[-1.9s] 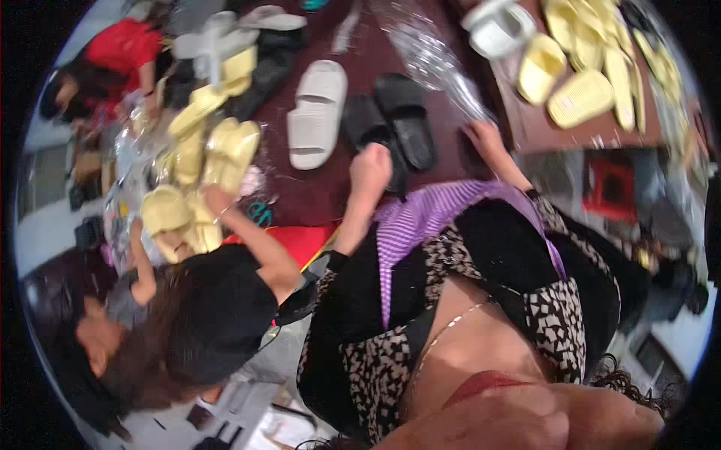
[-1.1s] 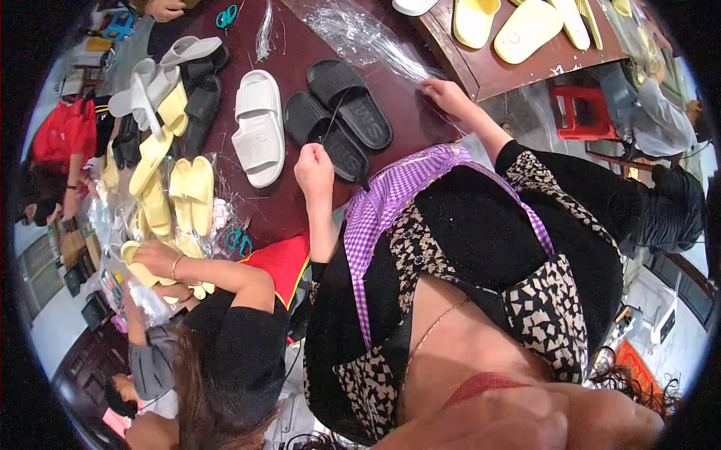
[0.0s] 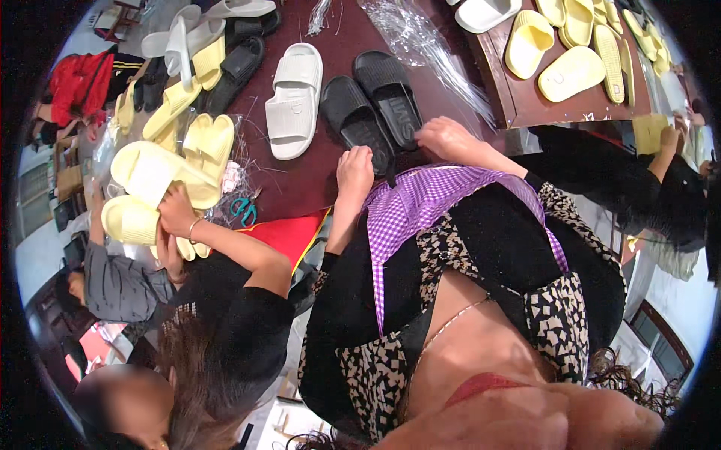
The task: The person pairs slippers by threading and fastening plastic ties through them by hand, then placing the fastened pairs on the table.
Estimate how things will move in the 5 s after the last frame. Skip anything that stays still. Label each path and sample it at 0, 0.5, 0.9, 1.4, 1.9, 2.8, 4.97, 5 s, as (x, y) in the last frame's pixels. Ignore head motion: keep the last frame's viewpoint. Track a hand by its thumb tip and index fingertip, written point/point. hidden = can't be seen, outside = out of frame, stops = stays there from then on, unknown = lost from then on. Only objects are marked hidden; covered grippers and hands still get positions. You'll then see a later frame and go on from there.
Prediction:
black slipper: (356, 124) (356, 124) (356, 124) (356, 124) (356, 124) (379, 124) (386, 142) (386, 142)
black slipper: (389, 99) (389, 99) (389, 99) (389, 99) (389, 99) (389, 99) (426, 127) (426, 127)
thin clear plastic tie: (394, 146) (391, 131) (394, 133) hidden hidden hidden (379, 94) (379, 93)
left hand: (371, 154)/(369, 154) (376, 154)/(376, 151) (373, 148)/(370, 149) (381, 139)/(377, 142) (389, 138)/(385, 141) (398, 132)/(397, 129) (365, 93)/(370, 93) (365, 92)/(370, 94)
right hand: (425, 145)/(423, 139) (410, 125)/(410, 123) (415, 133)/(412, 133) (415, 104)/(400, 97) (406, 58)/(408, 56) (379, 86)/(377, 86) (389, 95)/(388, 89) (388, 95)/(388, 89)

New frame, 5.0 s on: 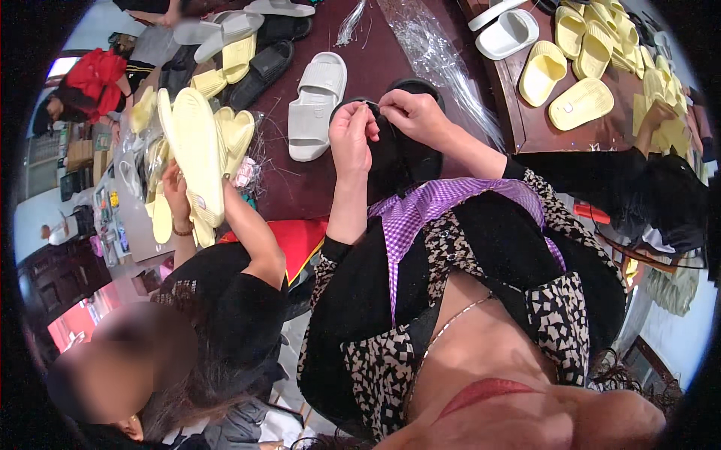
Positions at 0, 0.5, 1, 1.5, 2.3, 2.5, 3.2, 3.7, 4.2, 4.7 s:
black slipper: (381, 152) (379, 154) (379, 155) (376, 157) (365, 152) (360, 149) (409, 94) (550, 29) stops
black slipper: (420, 141) (419, 143) (419, 145) (413, 148) (396, 137) (397, 132) (419, 75) (570, 17) stops
light grey slipper: (311, 126) (311, 126) (311, 126) (311, 126) (311, 126) (311, 126) (291, 139) (286, 142) (329, 160) (326, 152)
light grey slipper: (323, 79) (323, 79) (323, 79) (323, 79) (323, 79) (323, 79) (304, 90) (299, 87) (399, 98) (477, 78)
left hand: (362, 106)/(366, 107) (360, 107)/(361, 107) (361, 107)/(362, 108) (369, 110)/(371, 111) (354, 118)/(351, 109) (335, 130)/(324, 121) (304, 155)/(307, 153) (298, 151)/(294, 147) (329, 162)/(325, 144) (282, 152)/(283, 146)
right hand: (384, 110)/(384, 105) (384, 111)/(383, 106) (383, 111)/(382, 105) (382, 110)/(381, 106) (399, 121)/(395, 114) (400, 149)/(393, 140) (460, 77)/(455, 77) (515, 23)/(509, 16) (434, 76)/(423, 78) (510, 58)/(502, 60)

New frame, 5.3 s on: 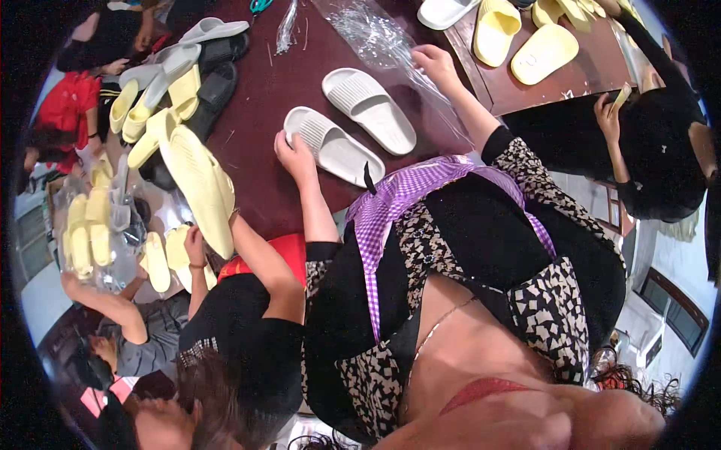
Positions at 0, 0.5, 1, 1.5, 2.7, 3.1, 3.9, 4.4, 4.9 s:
left hand: (294, 133)/(281, 130) (309, 152)/(303, 147) (322, 151)/(318, 147) (329, 152)/(327, 146) (407, 112)/(410, 118) (409, 122)/(410, 122) (385, 127)/(387, 122) (382, 140)/(385, 125) (321, 170)/(321, 157)
right hand: (413, 54)/(413, 52) (410, 82)/(409, 77) (410, 82)/(418, 82) (420, 81)/(422, 85) (390, 79)/(391, 76) (389, 78)/(390, 76) (436, 78)/(435, 69) (403, 76)/(400, 57) (401, 74)/(402, 55)

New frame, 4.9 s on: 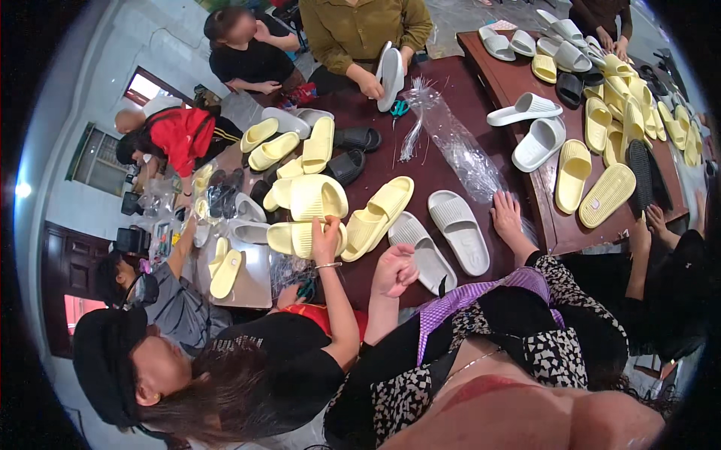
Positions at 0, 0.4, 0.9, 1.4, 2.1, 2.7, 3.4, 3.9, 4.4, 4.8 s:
thin clear plastic tie: hidden hidden (443, 235) (449, 227) (468, 241) (458, 250) hidden hidden hidden (421, 203)
left hand: (409, 262)/(413, 252) (393, 262)/(395, 254) (435, 248)/(439, 243) (431, 229)/(438, 223) (447, 256)/(448, 253) (444, 267)/(441, 270) (433, 253)/(430, 252) stops
right hand: (492, 210)/(497, 194) (496, 211)/(497, 196) (452, 236)/(447, 224) (463, 225)/(465, 223) (489, 219)/(487, 221) (469, 236)/(473, 241) (447, 207)/(450, 203) (436, 199)/(434, 196) (432, 197)/(432, 194) (427, 208)/(426, 205)

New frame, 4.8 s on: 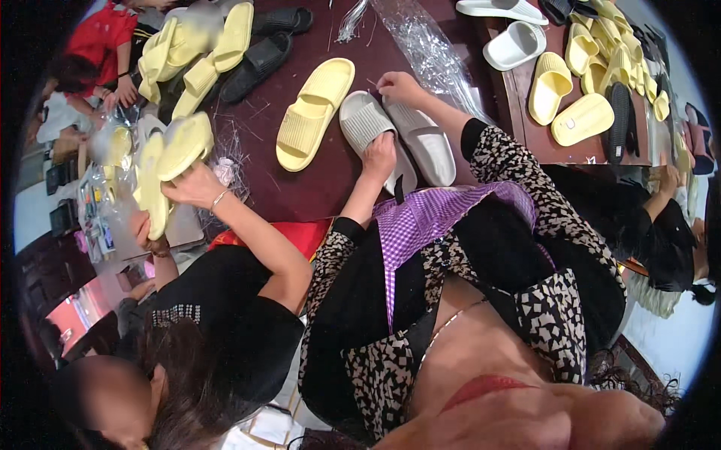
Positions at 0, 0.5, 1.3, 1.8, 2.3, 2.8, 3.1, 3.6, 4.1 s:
light grey slipper: (374, 137) (378, 133) (391, 142) (389, 147) (388, 144) (387, 145) (387, 145) (388, 144) (378, 139)
thin clear plastic tie: (374, 85) (372, 78) (388, 83) (383, 106) (382, 105) (383, 106) (384, 105) (387, 109) hidden
left hand: (392, 140)/(391, 136) (398, 140)/(398, 129) (375, 102)/(377, 101) (370, 107)/(377, 109) (369, 105)/(376, 107) (371, 106)/(376, 107) (373, 107)/(378, 106) (380, 110)/(382, 114) (346, 126)/(336, 114)
right hand: (381, 90)/(380, 87) (378, 87)/(376, 85) (397, 92)/(392, 88) (394, 107)/(390, 102) (394, 108)/(392, 104) (393, 110)/(391, 105) (394, 109)/(391, 104) (395, 111)/(393, 108) (411, 123)/(405, 119)

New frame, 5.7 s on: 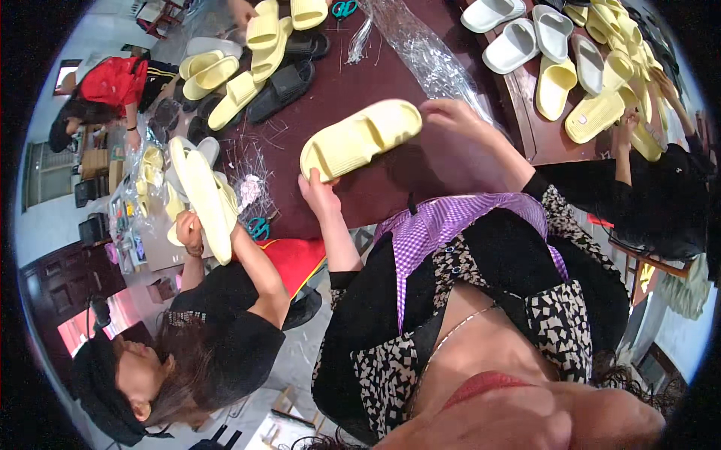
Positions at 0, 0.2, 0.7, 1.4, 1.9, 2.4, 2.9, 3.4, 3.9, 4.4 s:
yellow slipper: (389, 125) (401, 149) (380, 128) (361, 137) (361, 159) (377, 151) stops
yellow slipper: (336, 152) (360, 129) (434, 81) (428, 113) (471, 116) (412, 125) stops
left hand: (313, 167)/(312, 160) (337, 129)/(333, 119) (345, 147)/(327, 135) (328, 157)/(338, 157) (307, 140)/(309, 131) (349, 158)/(340, 151) (370, 169)/(367, 162) (383, 180)/(382, 175) (390, 175)/(389, 171) (394, 175)/(392, 169)
right hand: (437, 116)/(431, 104) (392, 119)/(380, 90) (464, 67)/(458, 67) (455, 115)/(448, 113) (485, 82)/(484, 77) (456, 123)/(456, 117) (466, 112)/(466, 108) (450, 103)/(453, 98) stops

